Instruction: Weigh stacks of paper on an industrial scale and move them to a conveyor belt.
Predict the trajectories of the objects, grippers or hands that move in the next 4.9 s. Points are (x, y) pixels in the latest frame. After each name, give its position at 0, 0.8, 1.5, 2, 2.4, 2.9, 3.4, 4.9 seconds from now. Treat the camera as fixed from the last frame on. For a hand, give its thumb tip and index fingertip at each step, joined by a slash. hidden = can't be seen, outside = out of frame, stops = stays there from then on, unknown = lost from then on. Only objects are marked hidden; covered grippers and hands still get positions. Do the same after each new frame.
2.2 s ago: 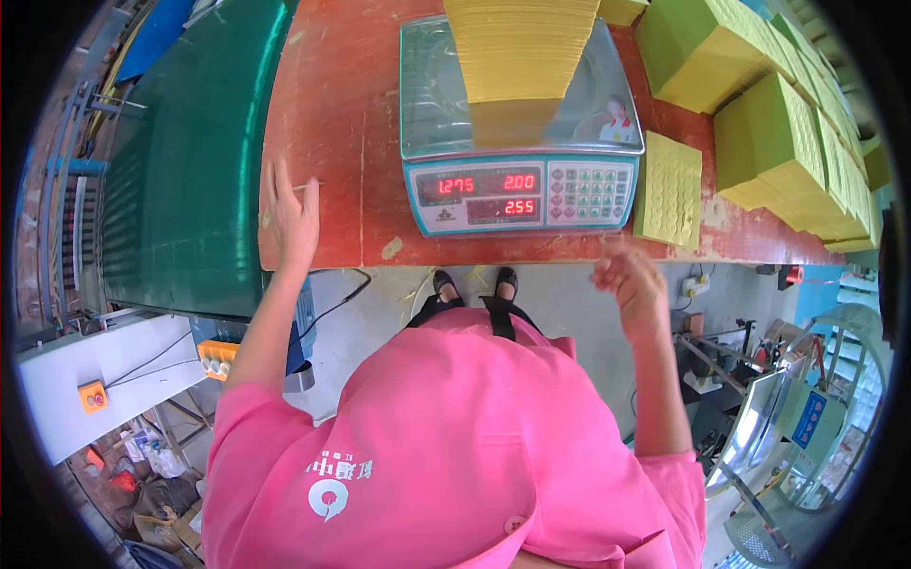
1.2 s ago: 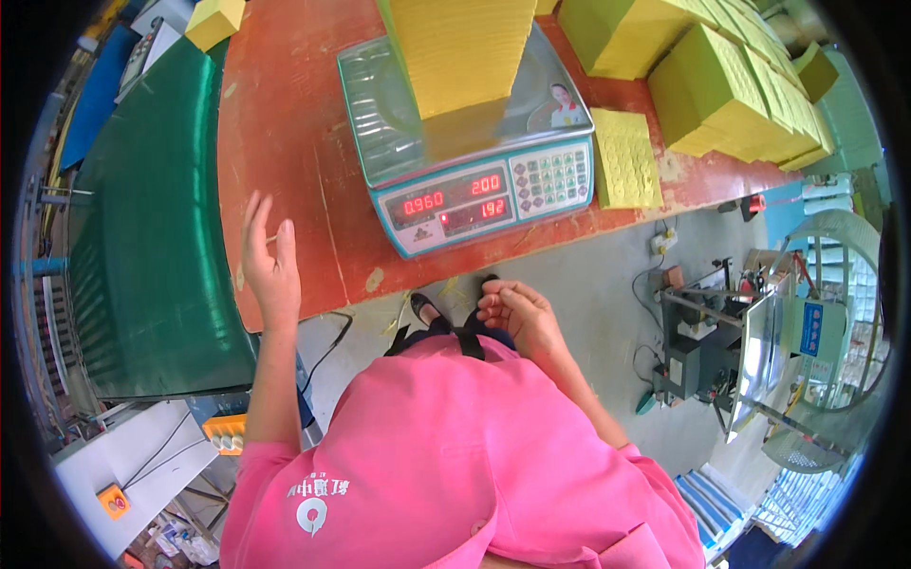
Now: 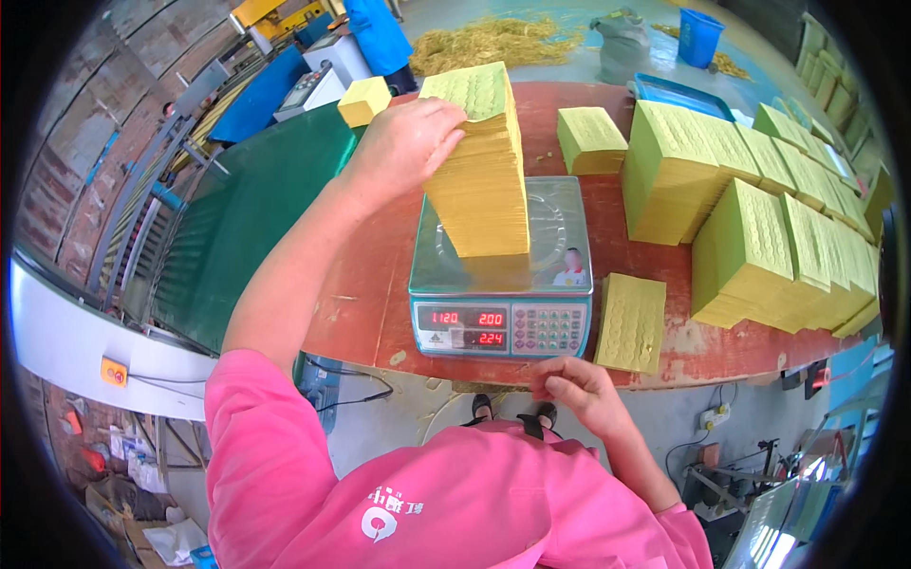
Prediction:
tall stack of yellow paper: (477, 164) (477, 164) (477, 164) (477, 164) (477, 164) (477, 164) (466, 172) (484, 184)
thin sheaf of yellow paper: (465, 91) (666, 289) (635, 319) stops
thick bundle of yellow paper: hidden hidden hidden hidden hidden hidden (446, 138) (466, 125)
left hand: (457, 136)/(461, 118) (515, 313)/(532, 265) (406, 179)/(414, 163) (375, 182)/(384, 165) (326, 210)/(335, 196) (450, 133)/(444, 93) (453, 94)/(443, 87) (470, 174)/(448, 116)
right hand: (552, 381)/(539, 374) (689, 295)/(689, 273) (671, 335)/(682, 310) (679, 342)/(675, 325) (616, 344)/(612, 328) (581, 339)/(577, 326) (532, 131)/(521, 135) (505, 130)/(503, 122)

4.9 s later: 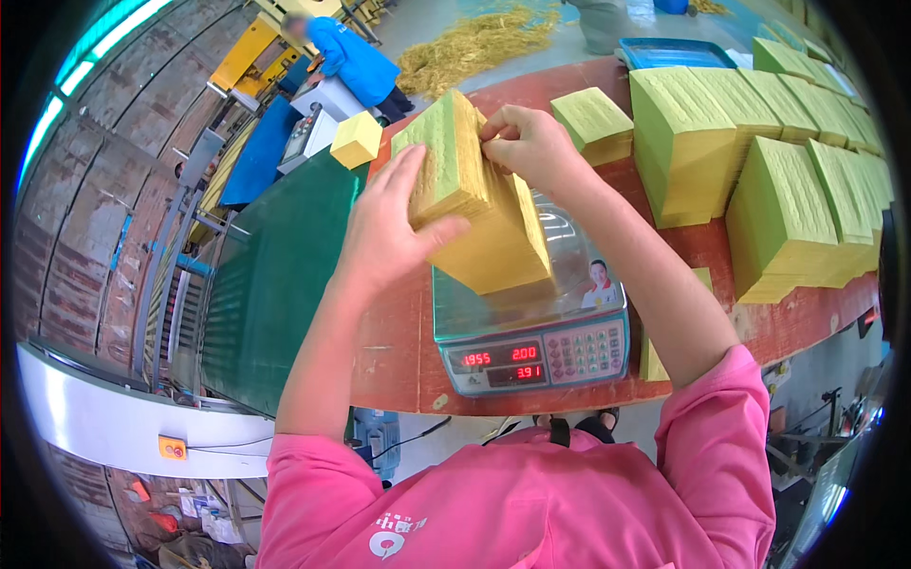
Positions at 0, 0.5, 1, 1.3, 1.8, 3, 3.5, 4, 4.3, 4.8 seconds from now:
thick bundle of yellow paper: (441, 159) (446, 153) (408, 140) (379, 142) (383, 143) (397, 140) (398, 142) (399, 141) (398, 140) (407, 143)
left hand: (460, 214)/(420, 153) (467, 217)/(406, 141) (425, 185)/(390, 140) (404, 183)/(397, 174) (406, 187)/(397, 178) (413, 186)/(397, 160) (415, 191)/(398, 159) stops
right hand: (490, 149)/(487, 139) (488, 150)/(490, 139) (450, 113)/(454, 98) (507, 126)/(514, 117) (509, 130)/(511, 120) (495, 105)/(482, 85) (494, 93)/(479, 81) (478, 117)/(481, 112) (483, 120)/(473, 111) (489, 105)/(482, 93)

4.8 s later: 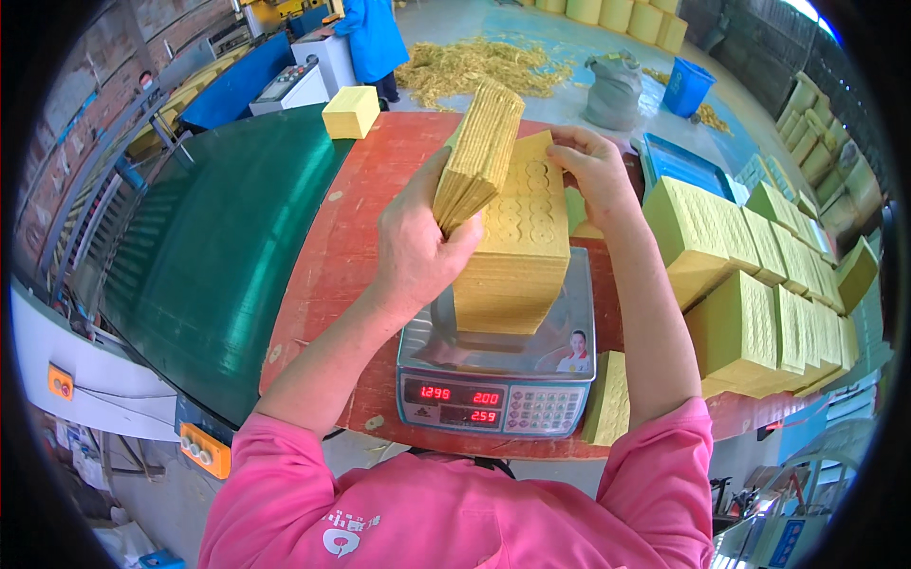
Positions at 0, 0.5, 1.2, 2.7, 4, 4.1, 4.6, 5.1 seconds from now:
tall stack of yellow paper: (512, 245) (512, 245) (512, 245) (505, 240) (512, 239) (515, 241) (503, 235) (498, 263)
thick bundle of yellow paper: (478, 156) (520, 179) (498, 174) (504, 191) hidden hidden hidden hidden
left hand: (467, 211)/(458, 160) (487, 232)/(510, 162) (472, 225)/(470, 165) (530, 261)/(507, 177) (437, 168)/(474, 170) (444, 168)/(479, 168) (407, 165)/(462, 172) (393, 164)/(440, 162)
right hand: (551, 154)/(544, 137) (567, 163)/(564, 151) (547, 152)/(540, 153) unknown

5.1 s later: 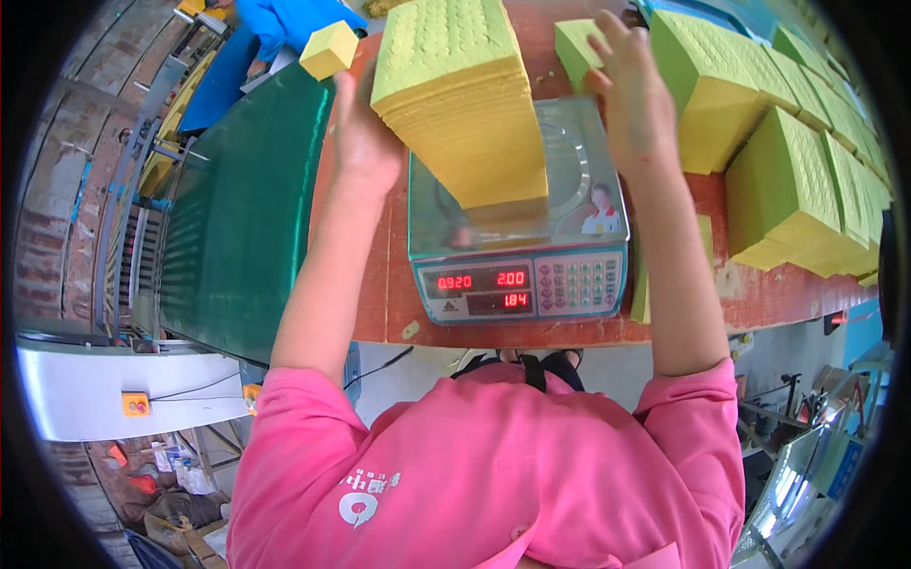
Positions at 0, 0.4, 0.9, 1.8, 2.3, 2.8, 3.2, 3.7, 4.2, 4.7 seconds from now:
tall stack of yellow paper: (463, 102) (463, 102) (463, 102) (463, 102) (501, 107) (486, 163) (486, 163) (486, 163) (486, 163) (465, 102)
left hand: (337, 72)/(392, 55) (363, 255)/(343, 250) (382, 281)/(360, 266) outside (466, 9)/(452, 5) (347, 140)/(359, 61) (237, 162)/(262, 109) (360, 162)/(389, 107) (265, 88)/(283, 65) (396, 38)/(431, 54)
right hand: (638, 34)/(607, 18) (603, 337)/(580, 318) (565, 370)/(553, 359) (551, 355)/(544, 345) (548, 349)/(543, 338) (581, 372)/(576, 358) (568, 371)/(566, 358) (575, 371)/(572, 357) (617, 331)/(605, 320) (523, 80)/(510, 86)

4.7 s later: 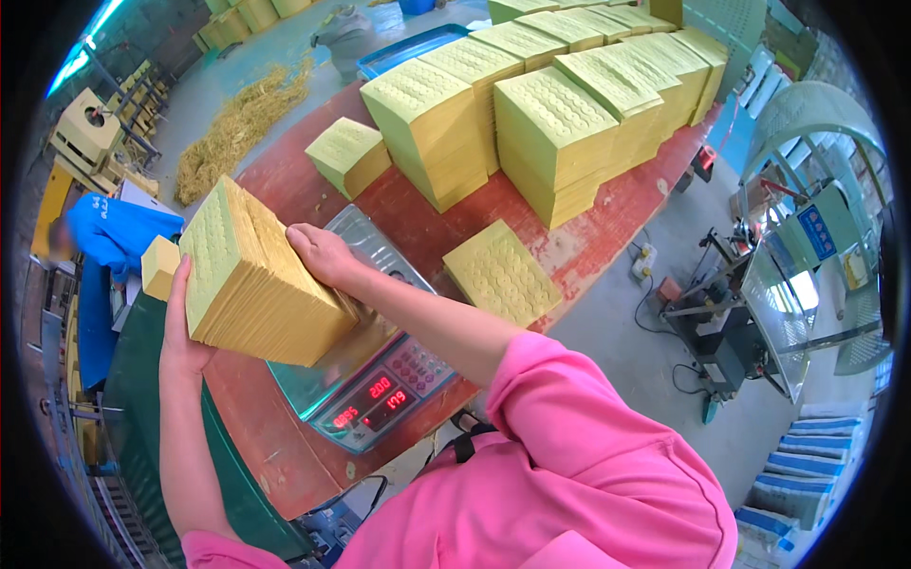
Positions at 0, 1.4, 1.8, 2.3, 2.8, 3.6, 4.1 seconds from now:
tall stack of yellow paper: (259, 277) (471, 344) (616, 224) (660, 182) (656, 157) (646, 163) (646, 163)
left hand: (185, 260)/(217, 253) (402, 285)/(426, 282) (638, 168)/(616, 165) (672, 144)/(669, 112) (677, 165)/(667, 125) (690, 221)/(691, 172) (353, 371)/(333, 350)
right hand: (288, 229)/(288, 237) (559, 372)/(523, 335) (653, 268)/(623, 251) (656, 244)/(640, 238) (647, 227)/(640, 227) (645, 253)/(634, 256) (528, 347)/(509, 352)

